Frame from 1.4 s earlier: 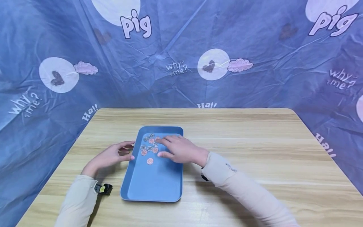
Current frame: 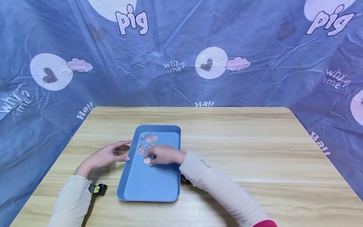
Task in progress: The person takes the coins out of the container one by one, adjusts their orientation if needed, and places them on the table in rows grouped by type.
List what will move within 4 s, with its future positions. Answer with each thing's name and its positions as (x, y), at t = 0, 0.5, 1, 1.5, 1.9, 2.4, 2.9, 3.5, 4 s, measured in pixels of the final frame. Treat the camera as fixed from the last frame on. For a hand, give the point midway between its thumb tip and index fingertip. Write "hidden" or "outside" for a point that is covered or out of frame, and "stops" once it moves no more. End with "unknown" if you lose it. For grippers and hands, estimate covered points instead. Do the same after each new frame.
copper coin: (147, 161) (146, 160) (148, 161) (148, 160) (146, 158) (145, 151) (153, 146) (176, 133) (192, 127)
right hand: (149, 163) (148, 162) (150, 163) (149, 161) (147, 159) (147, 152) (155, 146) (179, 133) (195, 127)

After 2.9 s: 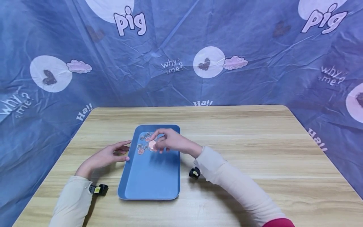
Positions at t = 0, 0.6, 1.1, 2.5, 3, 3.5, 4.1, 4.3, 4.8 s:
copper coin: (153, 145) (175, 132) (191, 126) (194, 137) stops
right hand: (154, 145) (177, 132) (194, 126) (196, 138) (197, 138) (198, 137) (201, 132) (200, 128) (186, 121)

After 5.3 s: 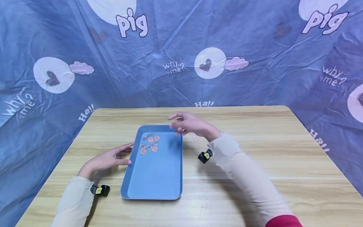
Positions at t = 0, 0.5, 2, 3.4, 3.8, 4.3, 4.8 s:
right hand: (172, 122) (159, 132) (156, 150) (157, 152) (158, 152) (157, 152) (155, 153)

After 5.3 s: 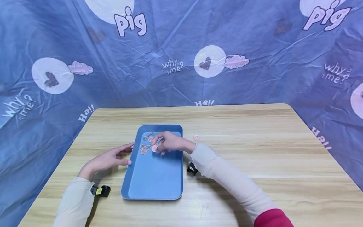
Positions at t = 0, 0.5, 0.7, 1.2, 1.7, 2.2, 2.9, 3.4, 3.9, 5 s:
copper coin: (154, 148) (159, 142) (164, 137) (178, 130) (191, 128) (200, 131) (204, 136) stops
right hand: (156, 150) (161, 142) (166, 137) (180, 130) (194, 128) (203, 132) (208, 137) (209, 138) (208, 139) (207, 135)

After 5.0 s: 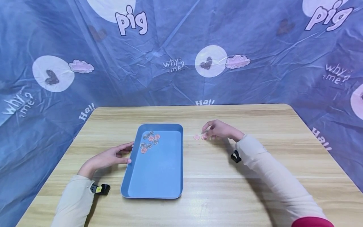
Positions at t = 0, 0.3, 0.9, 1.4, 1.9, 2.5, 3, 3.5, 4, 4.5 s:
right hand: (208, 134) (205, 128) (190, 115) (170, 115) (154, 122) (142, 136) (143, 144) (145, 148) (144, 152) (146, 153)

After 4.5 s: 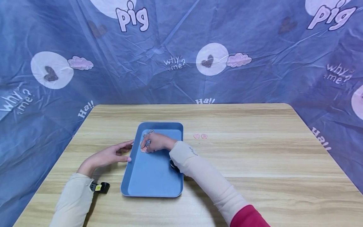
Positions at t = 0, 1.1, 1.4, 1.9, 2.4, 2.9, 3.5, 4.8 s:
copper coin: (143, 149) (145, 151) (145, 151) (145, 152) (144, 152) (140, 145) (138, 137) (180, 128)
right hand: (146, 151) (146, 153) (147, 153) (147, 153) (145, 154) (142, 146) (140, 138) (183, 129)

